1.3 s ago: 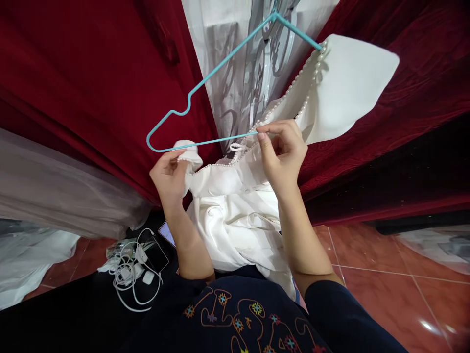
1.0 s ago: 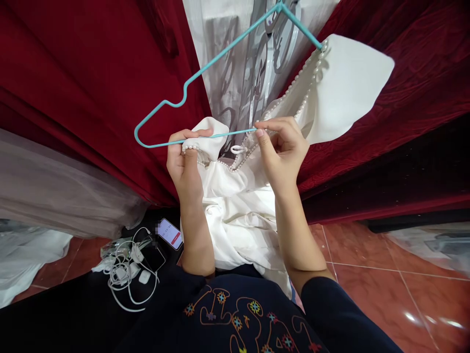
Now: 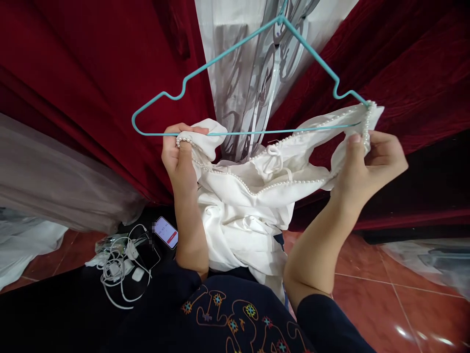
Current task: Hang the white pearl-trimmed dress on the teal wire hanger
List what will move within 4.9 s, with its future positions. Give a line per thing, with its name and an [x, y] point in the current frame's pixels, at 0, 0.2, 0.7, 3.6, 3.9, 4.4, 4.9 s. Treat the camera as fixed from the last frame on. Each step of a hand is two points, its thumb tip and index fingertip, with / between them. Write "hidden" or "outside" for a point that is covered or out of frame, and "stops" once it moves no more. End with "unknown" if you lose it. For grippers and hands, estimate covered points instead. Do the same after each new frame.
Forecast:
teal wire hanger: [264, 86] [264, 85] [279, 85] [273, 86] stops
white pearl-trimmed dress: [246, 201] [247, 198] [246, 205] [252, 194] [249, 196] [244, 193] [240, 191]
left hand: [185, 132]/[187, 134] [187, 134]/[188, 134] [199, 138]/[199, 137] [244, 136]/[241, 146] [237, 148]/[236, 135] [199, 133]/[194, 116] [148, 126]/[146, 111]
right hand: [353, 137]/[355, 134] [356, 136]/[355, 134] [303, 144]/[305, 133] unknown

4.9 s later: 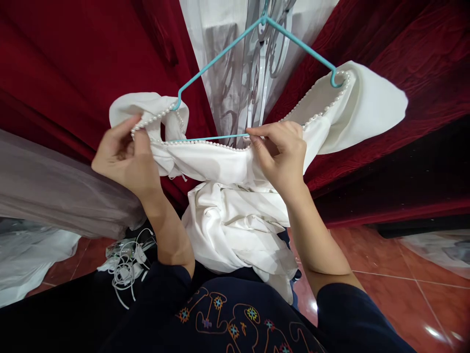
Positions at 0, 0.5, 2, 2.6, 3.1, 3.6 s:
teal wire hanger: [258, 84] [263, 86] [246, 80] [280, 79] [274, 81] [276, 79]
white pearl-trimmed dress: [236, 191] [238, 189] [248, 190] [244, 209] [234, 206] [235, 202]
left hand: [142, 134]/[138, 120] [120, 119]/[123, 111] [178, 135]/[169, 144] [201, 144]/[191, 153] [145, 158]/[142, 152] [180, 81]/[175, 52]
right hand: [254, 137]/[247, 136] [257, 139]/[248, 138] [381, 92]/[362, 101] [271, 144]/[266, 134] [265, 139]/[261, 138] [266, 141]/[261, 140]

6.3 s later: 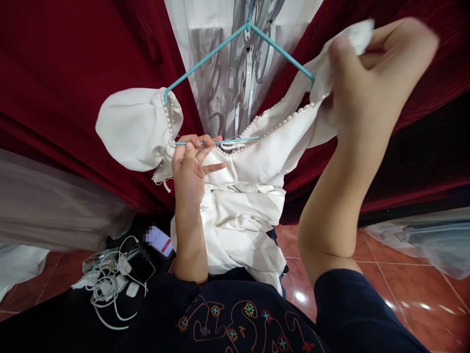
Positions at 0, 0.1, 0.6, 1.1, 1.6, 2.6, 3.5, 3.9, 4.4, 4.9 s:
teal wire hanger: [239, 90] [237, 92] [251, 89] [251, 89] [252, 89] [238, 89] [234, 91] [244, 89] [253, 86] [266, 86]
white pearl-trimmed dress: [241, 194] [239, 194] [236, 201] [229, 198] [231, 195] [227, 199] [234, 195] [233, 207] [230, 210] [228, 206]
left hand: [193, 139]/[198, 146] [192, 138]/[197, 146] [207, 151]/[224, 149] [193, 135]/[173, 107] [124, 139]/[128, 130] [180, 150]/[185, 154] [173, 149]/[177, 149] [177, 148]/[181, 149] [174, 151]/[177, 149] [101, 103]/[98, 86]
right hand: [333, 42]/[343, 56] [306, 75]/[335, 43] [245, 146]/[239, 146] [242, 145]/[234, 147] [241, 142]/[235, 144] [246, 139]/[241, 132] [353, 98]/[345, 83] [301, 151]/[291, 145] [275, 139]/[272, 135] [280, 142]/[275, 137]

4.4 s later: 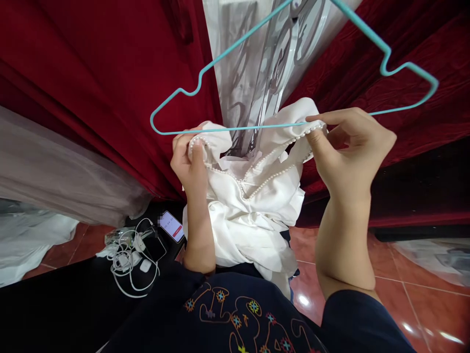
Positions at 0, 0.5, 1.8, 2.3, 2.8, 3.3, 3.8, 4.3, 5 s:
teal wire hanger: [294, 65] [309, 65] [296, 62] [284, 66] [280, 63] [281, 68] [285, 65] [297, 65] [291, 65]
white pearl-trimmed dress: [248, 204] [247, 200] [259, 201] [262, 188] [257, 191] [249, 193] [253, 190] [254, 185] [247, 193]
left hand: [195, 139]/[198, 136] [128, 84]/[126, 65] [229, 118]/[230, 132] [226, 116]/[222, 132] [225, 119]/[226, 134] [214, 146]/[228, 142] [194, 124]/[184, 110] [137, 81]/[143, 75] [194, 136]/[186, 123]
right hand: [309, 131]/[306, 126] [315, 134]/[310, 128] [392, 148]/[405, 153] unknown

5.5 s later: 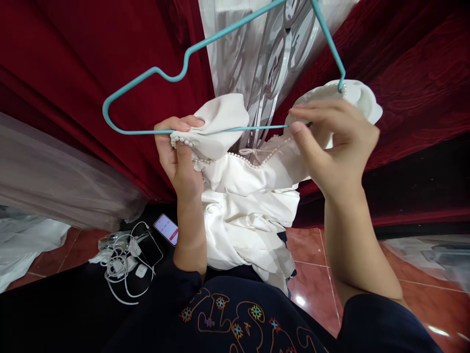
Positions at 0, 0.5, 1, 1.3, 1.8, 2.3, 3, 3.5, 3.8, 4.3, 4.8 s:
teal wire hanger: [268, 69] [261, 71] [262, 74] [280, 73] [302, 70] [303, 71] [298, 70] [284, 72] [282, 70] [280, 71] [278, 72]
white pearl-trimmed dress: [246, 196] [250, 193] [248, 201] [254, 208] [245, 205] [244, 201] [255, 199] [256, 196] [257, 190] [253, 193] [252, 197]
left hand: [180, 132]/[187, 135] [177, 133]/[182, 134] [179, 135]/[183, 136] [189, 132]/[189, 135] [173, 142]/[179, 138] [171, 61]/[178, 51] [230, 121]/[245, 115] [225, 122]/[221, 131] [227, 122]/[222, 134] [222, 121]/[220, 131] [228, 124]/[224, 133]
right hand: [300, 126]/[291, 117] [333, 89]/[326, 88] [337, 139]/[347, 140] [315, 140]/[313, 130] [319, 131]/[316, 128] [316, 135]/[316, 132] [313, 130]/[313, 126] unknown

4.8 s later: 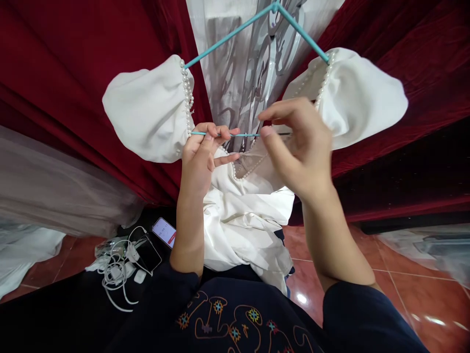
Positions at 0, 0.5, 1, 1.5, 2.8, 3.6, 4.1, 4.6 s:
teal wire hanger: [263, 78] [267, 85] [265, 81] [268, 82] [260, 80] [271, 79] [280, 78] [276, 79]
white pearl-trimmed dress: [246, 198] [248, 202] [240, 200] [240, 191] [243, 192] [239, 208] [238, 201] [240, 201]
left hand: [219, 128]/[216, 136] [225, 137]/[227, 145] [211, 134]/[189, 109] [102, 114]/[100, 99] [160, 128]/[169, 137] unknown
right hand: [266, 129]/[261, 126] [266, 147]/[251, 148] [263, 139]/[249, 142] [259, 141]/[250, 140] [391, 88]/[396, 81] [291, 136]/[286, 133] [297, 135]/[293, 134] [294, 133]/[290, 133]

